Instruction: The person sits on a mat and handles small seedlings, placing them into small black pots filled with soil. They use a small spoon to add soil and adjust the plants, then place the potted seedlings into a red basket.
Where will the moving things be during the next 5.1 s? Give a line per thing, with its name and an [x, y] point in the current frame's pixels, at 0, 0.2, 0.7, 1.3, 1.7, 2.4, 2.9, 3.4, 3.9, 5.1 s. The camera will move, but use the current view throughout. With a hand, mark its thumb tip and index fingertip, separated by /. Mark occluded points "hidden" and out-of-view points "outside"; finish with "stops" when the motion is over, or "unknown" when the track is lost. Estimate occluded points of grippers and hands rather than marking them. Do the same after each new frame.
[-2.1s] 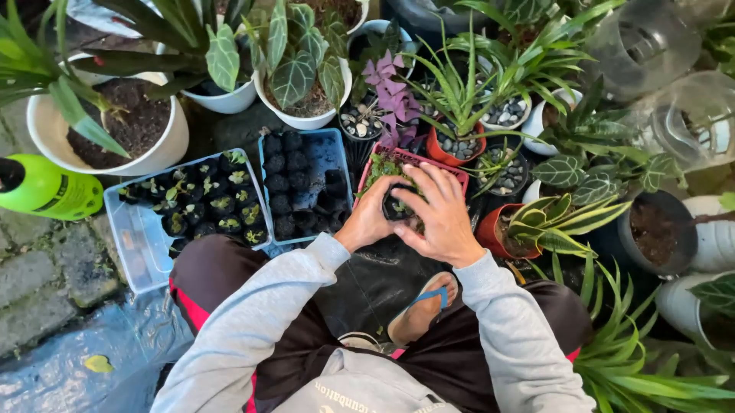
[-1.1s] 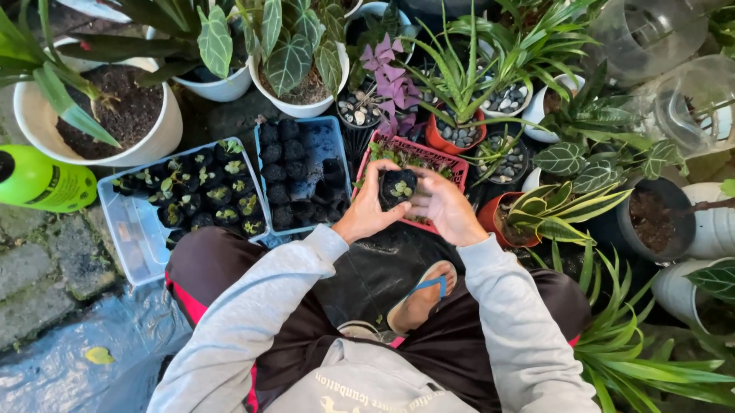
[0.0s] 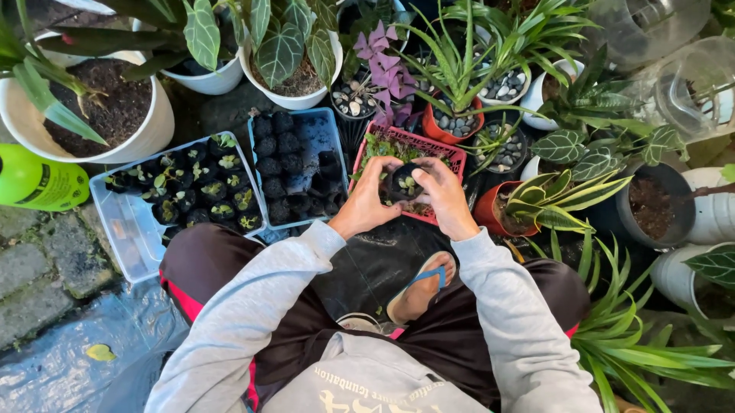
left hand: [403, 204]/[399, 163] [402, 206]/[403, 163] [404, 209]/[401, 168] [402, 212]/[402, 173] [403, 210]/[405, 173] [404, 211]/[401, 173] [406, 214]/[405, 173] [407, 216]/[410, 174] [408, 214]/[407, 171] [401, 208]/[404, 167]
right hand: [412, 170]/[413, 162] [409, 172]/[411, 162] [409, 175]/[411, 167] [407, 177]/[410, 168] [405, 179]/[407, 169] [405, 173]/[405, 168] [410, 173]/[407, 171] [406, 182]/[404, 175] [413, 176]/[408, 172] [403, 181]/[400, 168]

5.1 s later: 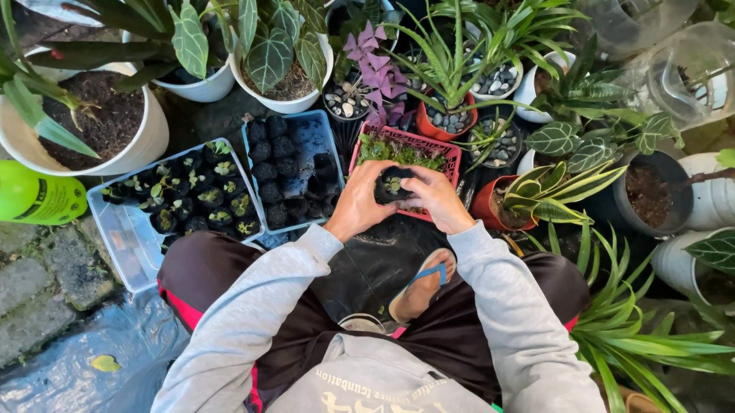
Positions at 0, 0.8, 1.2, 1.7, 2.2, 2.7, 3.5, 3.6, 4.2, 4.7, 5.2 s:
right hand: [397, 180]/[394, 167] [389, 194]/[391, 167] [393, 188]/[394, 164] [398, 179]/[394, 164] [400, 175]/[397, 162] [386, 198]/[394, 160] [392, 190]/[392, 166] [392, 189]/[393, 166] [394, 180]/[392, 174] stops

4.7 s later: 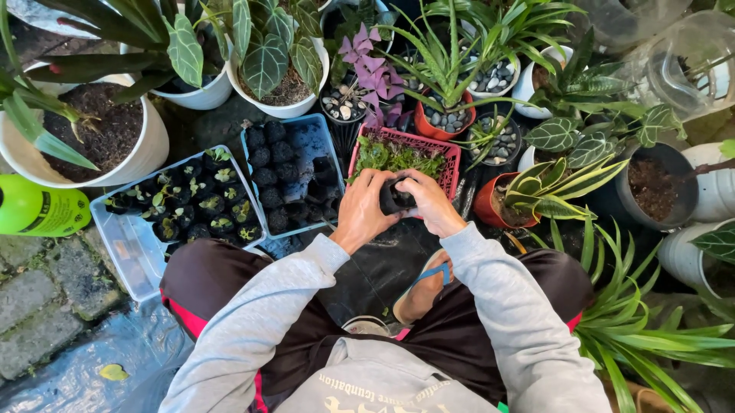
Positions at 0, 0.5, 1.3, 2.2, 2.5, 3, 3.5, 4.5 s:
small black pot with seedling: [396, 196] [396, 198] [390, 182] [394, 186] [397, 189] [396, 191] [396, 190] [370, 154]
left hand: [399, 214]/[394, 180] [402, 215]/[394, 180] [397, 199]/[381, 163] [397, 205]/[393, 165] [399, 209]/[399, 170] [399, 210]/[399, 173] [398, 209]/[398, 172] [380, 171]/[359, 131]
right hand: [394, 183]/[391, 176] [392, 183]/[391, 177] [398, 182]/[397, 164] [403, 173]/[399, 166] [403, 172]/[399, 168] [389, 188]/[393, 174] [390, 186]/[395, 171] [427, 155]/[427, 138]

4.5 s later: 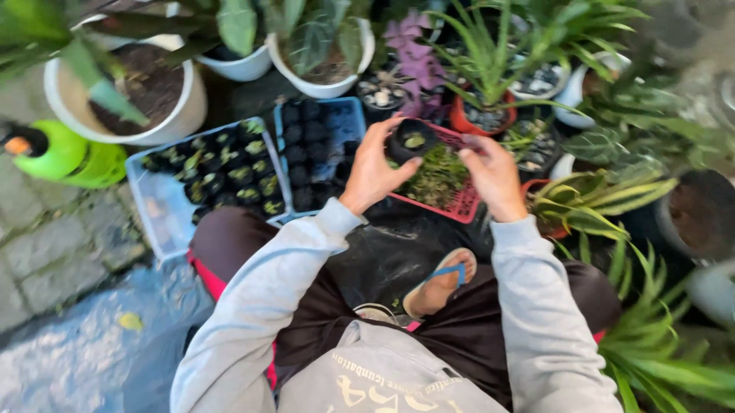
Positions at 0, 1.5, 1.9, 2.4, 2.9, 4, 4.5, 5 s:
small black pot with seedling: [410, 141] [190, 235] [195, 233] [209, 220] [211, 221] [219, 232] [208, 224] [208, 224]
left hand: [418, 160]/[402, 116] [194, 248]/[188, 225] [209, 240]/[193, 227] [219, 228]/[194, 221] [220, 222]/[199, 221] [227, 243]/[207, 233] [213, 214]/[198, 199] [383, 129]/[402, 86]
right hand: [465, 150]/[468, 133] [517, 157]/[513, 147] [509, 153]/[507, 148] [503, 155]/[501, 150] [493, 159]/[493, 153] [469, 160]/[470, 153] [476, 155]/[479, 145] [449, 149]/[463, 171]

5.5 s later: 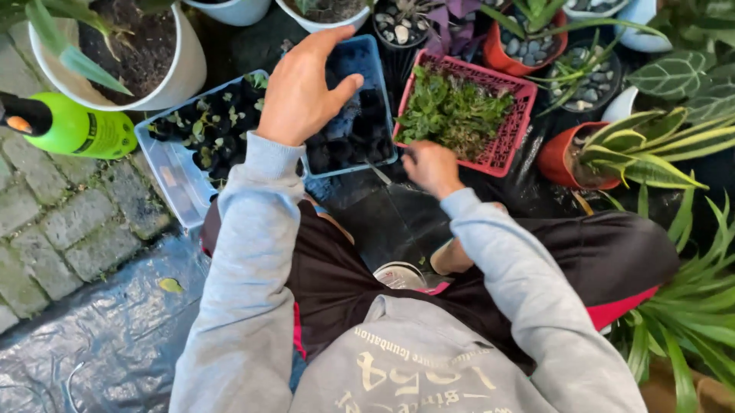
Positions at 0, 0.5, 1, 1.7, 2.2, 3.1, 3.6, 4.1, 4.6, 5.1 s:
small black pot with soil: hidden hidden hidden [432, 99] [435, 105] [401, 45] [421, 71] [424, 84] [431, 92] [434, 100]
small metal spoon: [379, 174] [379, 174] [379, 174] [379, 174] [379, 174] [382, 171] [500, 69] [501, 103] [471, 128] [475, 127]
left hand: [360, 74]/[351, 26] [339, 62]/[322, 4] [322, 50]/[310, 1] [452, 135]/[437, 75] [463, 136]/[470, 73] [421, 75]/[389, 29] [440, 106]/[432, 39] [444, 119]/[444, 59] [448, 123]/[453, 64] [454, 133]/[454, 76]
right hand: [405, 158]/[410, 156] [339, 118]/[356, 107] [337, 112]/[343, 113] [443, 123]/[445, 118] [469, 130]/[471, 115] [374, 181]/[380, 172] [530, 76]/[525, 60] [554, 131]/[540, 120] [485, 154]/[478, 150] [487, 151]/[481, 148]

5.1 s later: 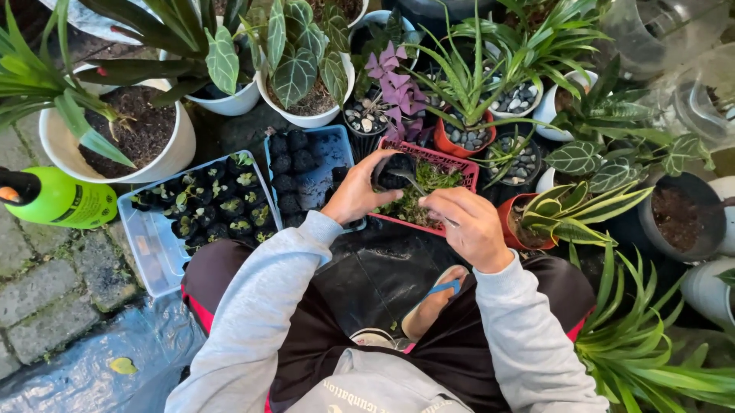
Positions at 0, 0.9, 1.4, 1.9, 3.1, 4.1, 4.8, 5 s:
right hand: [428, 206]/[424, 204] [429, 204]/[420, 200] [451, 194]/[439, 194] [450, 195]/[437, 197] [435, 203]/[422, 198] [440, 199]/[425, 196] [443, 197]/[427, 196] [430, 204]/[415, 202]

